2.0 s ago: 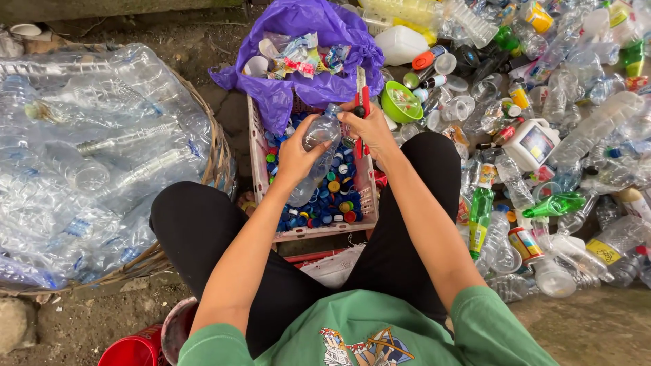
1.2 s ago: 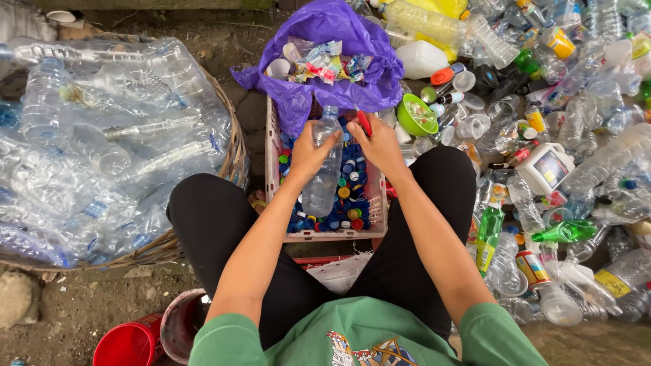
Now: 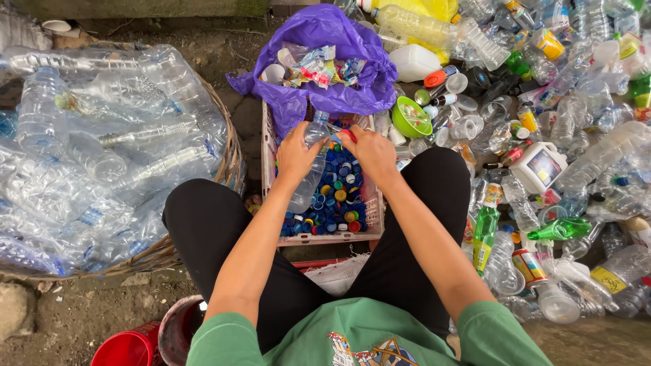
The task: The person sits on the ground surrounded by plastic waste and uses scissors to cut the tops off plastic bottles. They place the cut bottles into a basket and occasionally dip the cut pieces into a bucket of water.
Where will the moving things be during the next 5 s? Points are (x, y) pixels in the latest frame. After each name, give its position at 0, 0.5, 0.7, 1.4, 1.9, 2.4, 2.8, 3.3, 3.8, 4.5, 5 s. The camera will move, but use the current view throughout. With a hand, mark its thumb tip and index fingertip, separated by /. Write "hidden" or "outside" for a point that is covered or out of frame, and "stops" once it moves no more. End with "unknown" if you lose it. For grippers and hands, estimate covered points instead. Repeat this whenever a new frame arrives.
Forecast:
clear plastic bottle: (310, 165) (319, 168) (311, 172) (259, 154) (311, 174) (323, 160) (328, 163) (349, 130) (349, 125) (318, 149) (299, 143)
red utility knife: (347, 135) (344, 130) (344, 132) (369, 122) (367, 120) (346, 141) (350, 142) (380, 123) (380, 120) (346, 131) (318, 140)
left hand: (328, 140)/(310, 127) (333, 135)/(317, 130) (328, 140)/(312, 134) (280, 121)/(270, 117) (332, 147)/(323, 131) (313, 122)/(299, 126) (322, 125)/(292, 115) (200, 157)/(222, 135) (125, 147)/(141, 116) (311, 111)/(298, 113) (296, 106)/(278, 104)
right hand: (340, 137)/(353, 136) (337, 133)/(353, 130) (335, 135)/(353, 130) (369, 124)/(381, 133) (344, 124)/(344, 117) (327, 160)/(335, 145) (331, 158)/(339, 149) (353, 131)/(363, 126) (355, 126)/(364, 123) (326, 152)/(330, 138) (317, 147)/(324, 146)

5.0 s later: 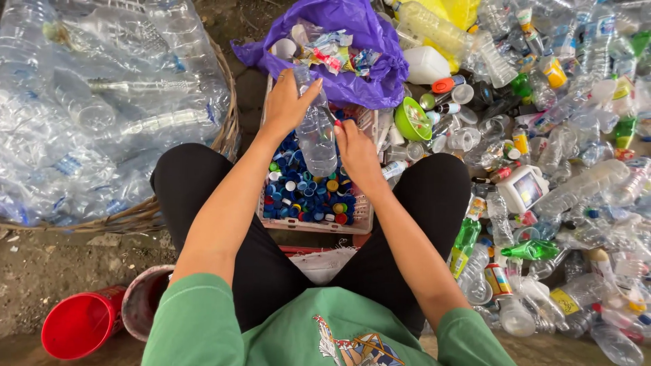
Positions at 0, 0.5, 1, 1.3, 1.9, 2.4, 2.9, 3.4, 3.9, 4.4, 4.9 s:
clear plastic bottle: (314, 124) (313, 117) (285, 94) (304, 109) (306, 130) (309, 134) (289, 106) (292, 106) (331, 89) (314, 42) outside
red utility knife: (337, 124) (332, 132) (339, 137) (347, 136) (357, 128) (327, 131) (324, 153) (349, 143) (358, 162) (343, 167) (354, 161)
left hand: (320, 84)/(300, 79) (320, 77)/(294, 69) (279, 52)/(251, 48) (284, 62)/(272, 80) (303, 71)/(284, 74) (312, 81)/(289, 81) (281, 56)/(259, 61) (258, 51)/(242, 65) (344, 119)/(333, 117) (318, 77)/(298, 79) outside
right hand: (335, 131)/(342, 131) (332, 140)/(341, 140) (339, 146)/(345, 145) (320, 153)/(345, 122) (346, 133)/(357, 128) (326, 140)/(334, 140) (326, 162)/(333, 162) (326, 143)/(342, 134) (348, 133)/(356, 142) (348, 127)/(335, 142) (354, 125)/(342, 137)

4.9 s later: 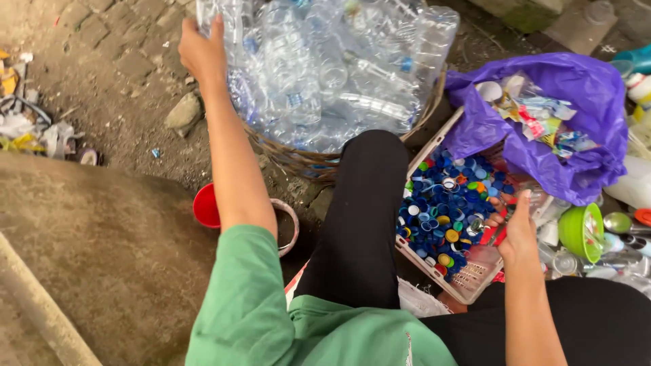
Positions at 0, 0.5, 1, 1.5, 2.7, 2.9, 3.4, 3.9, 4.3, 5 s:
clear plastic bottle: (219, 18) (246, 21) outside outside hidden hidden hidden hidden hidden hidden
red utility knife: (503, 224) (505, 226) (509, 226) (526, 227) outside (590, 356) outside outside (544, 214) (578, 200)
plastic bottle with red label: hidden hidden hidden hidden outside (574, 348) outside outside (533, 139) (520, 156)
yellow bottle cap: hidden hidden hidden hidden hidden hidden (618, 361) (581, 230) (539, 85) (566, 107)
left hand: (219, 19)/(201, 25) (262, 32)/(233, 11) outside outside (450, 182)/(446, 165) (449, 183)/(445, 166) (460, 191)/(457, 175) (524, 180)/(526, 165) (538, 139)/(538, 111) (543, 150)/(545, 132)
right hand: (528, 192)/(506, 195) (526, 195)/(505, 202) (527, 197)/(508, 205) (548, 199)/(527, 204) outside (567, 354)/(606, 357) outside outside (574, 185)/(542, 187) (573, 183)/(562, 182)

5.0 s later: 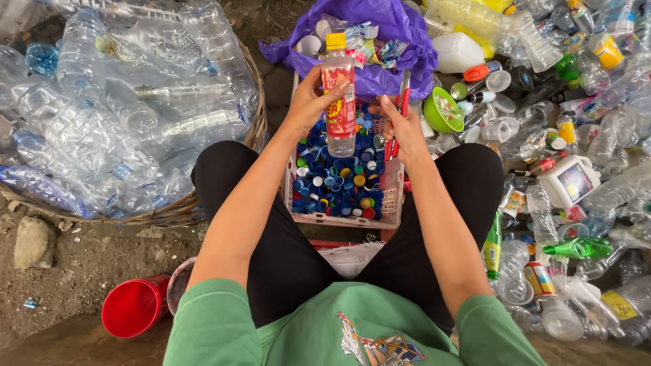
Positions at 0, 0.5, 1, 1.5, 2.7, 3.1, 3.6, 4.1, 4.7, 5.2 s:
red utility knife: (400, 110) (403, 103) (399, 106) (404, 98) (358, 108) (378, 167) (406, 82) (402, 78) (407, 78) (399, 82)
plastic bottle with red label: (339, 100) (346, 116) (338, 128) (351, 119) (330, 95) (338, 98) (360, 125) (357, 124) (347, 152) (352, 148)
yellow bottle cap: (336, 42) (377, 105) (377, 115) (385, 107) (323, 32) (335, 35) (391, 103) (388, 99) (388, 102) (392, 107)
left hand: (344, 88)/(340, 70) (358, 136)/(353, 101) (356, 145)/(355, 111) (365, 135)/(360, 101) (310, 60)/(321, 55) (319, 65)/(332, 60) (381, 135)/(368, 101) (377, 129)/(361, 99) (366, 120)/(372, 126) (378, 136)/(378, 124)
right hand: (386, 99)/(382, 101) (381, 101)/(386, 102) (378, 109)/(384, 114) (386, 93)/(392, 114) (354, 125)/(362, 100) (377, 178)/(378, 153) (387, 89)/(410, 107) (380, 87)/(395, 106) (390, 112)/(386, 93) (390, 100)/(402, 104)

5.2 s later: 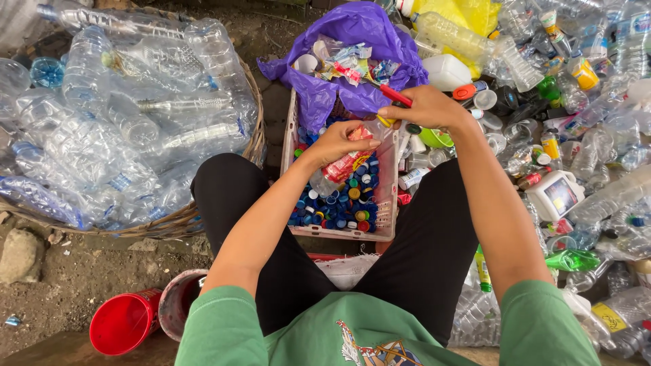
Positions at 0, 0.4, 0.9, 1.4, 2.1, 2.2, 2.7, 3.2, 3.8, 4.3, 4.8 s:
red utility knife: (394, 95) (408, 92) (410, 76) (407, 92) (432, 96) (434, 94) (433, 109) (439, 98) (444, 95) (440, 96) (448, 88)
plastic bottle with red label: (348, 158) (345, 160) (348, 156) (346, 159) (339, 109) (325, 102) (32, 297) (187, 314) (191, 309) stops
yellow bottle cap: (387, 118) (386, 115) (387, 111) (389, 114) (411, 98) (411, 95) (408, 75) hidden hidden hidden hidden
left hand: (374, 146)/(373, 134) (363, 137)/(367, 137) (366, 134)/(367, 137) (363, 138)/(369, 137) (338, 93)/(343, 83) (321, 89)/(325, 74) (42, 279)/outside (205, 291)/(190, 296) (205, 283)/(184, 297) (215, 294)/(208, 298) (206, 292)/(206, 294)
right hand: (385, 111)/(396, 115) (397, 128)/(387, 109) (393, 113)/(388, 94) (401, 127)/(389, 109) (408, 107)/(417, 97) (409, 105)/(417, 95) (412, 73)/(408, 72) (412, 63)/(408, 66) (417, 63)/(415, 62) (413, 65)/(411, 67) (422, 60)/(419, 61)

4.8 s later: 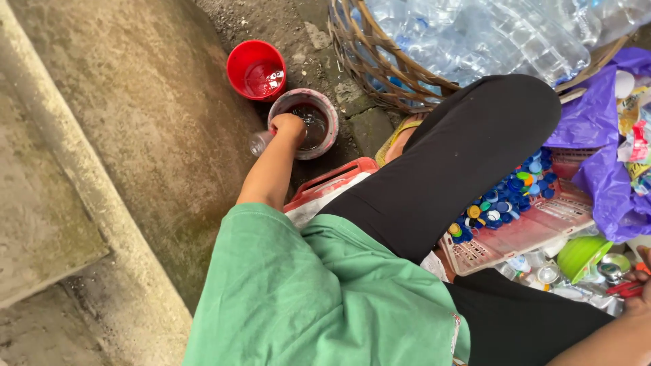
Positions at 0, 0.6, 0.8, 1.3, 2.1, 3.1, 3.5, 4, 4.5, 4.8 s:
red utility knife: (627, 289) (626, 274) (628, 278) (627, 276) (632, 276) outside outside outside outside outside
plastic bottle with red label: (273, 136) (285, 132) (296, 128) (291, 124) (283, 143) (284, 147) (281, 141) (279, 147) (277, 150) (279, 138)
left hand: (293, 137)/(290, 137) (300, 138)/(293, 136) (302, 132)/(294, 122) (295, 130)/(289, 127) (292, 145)/(288, 147) (290, 146)/(292, 141) (290, 140)/(275, 140) (288, 145)/(276, 146) (287, 145)/(272, 149) (292, 127)/(284, 125)
right hand: (650, 250)/(645, 246) outside/(642, 235) outside/(645, 239) outside (649, 241)/outside (642, 249)/(639, 249) (637, 256)/(636, 254) (637, 259)/(635, 258) (640, 257)/(638, 255) (636, 264)/(635, 262)

